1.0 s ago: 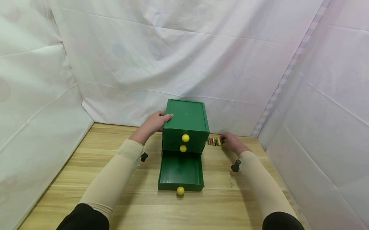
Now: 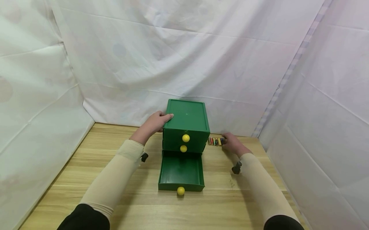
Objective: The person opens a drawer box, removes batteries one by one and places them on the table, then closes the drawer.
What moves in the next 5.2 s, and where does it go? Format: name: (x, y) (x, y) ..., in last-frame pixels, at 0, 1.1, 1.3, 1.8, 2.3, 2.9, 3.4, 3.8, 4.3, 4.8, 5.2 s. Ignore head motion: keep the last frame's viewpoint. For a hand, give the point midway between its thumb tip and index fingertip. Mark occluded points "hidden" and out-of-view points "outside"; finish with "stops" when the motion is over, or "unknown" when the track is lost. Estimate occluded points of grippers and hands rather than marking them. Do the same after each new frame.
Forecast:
green drawer with yellow knob: (181, 174) (181, 174) (181, 174) (182, 174) (181, 173) (182, 173) (182, 172) (181, 170) (182, 166) (182, 162) (182, 159)
right hand: (223, 141) (190, 181) (186, 190) (184, 195) (182, 192) (182, 191) (182, 189) (181, 185) (180, 180) (182, 171) (182, 166)

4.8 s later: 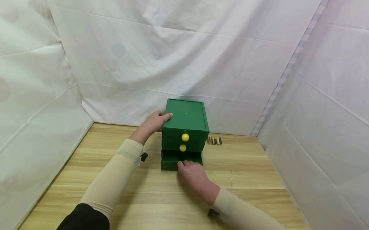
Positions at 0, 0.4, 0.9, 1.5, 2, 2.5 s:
right hand: (181, 170) (181, 166) (181, 162) stops

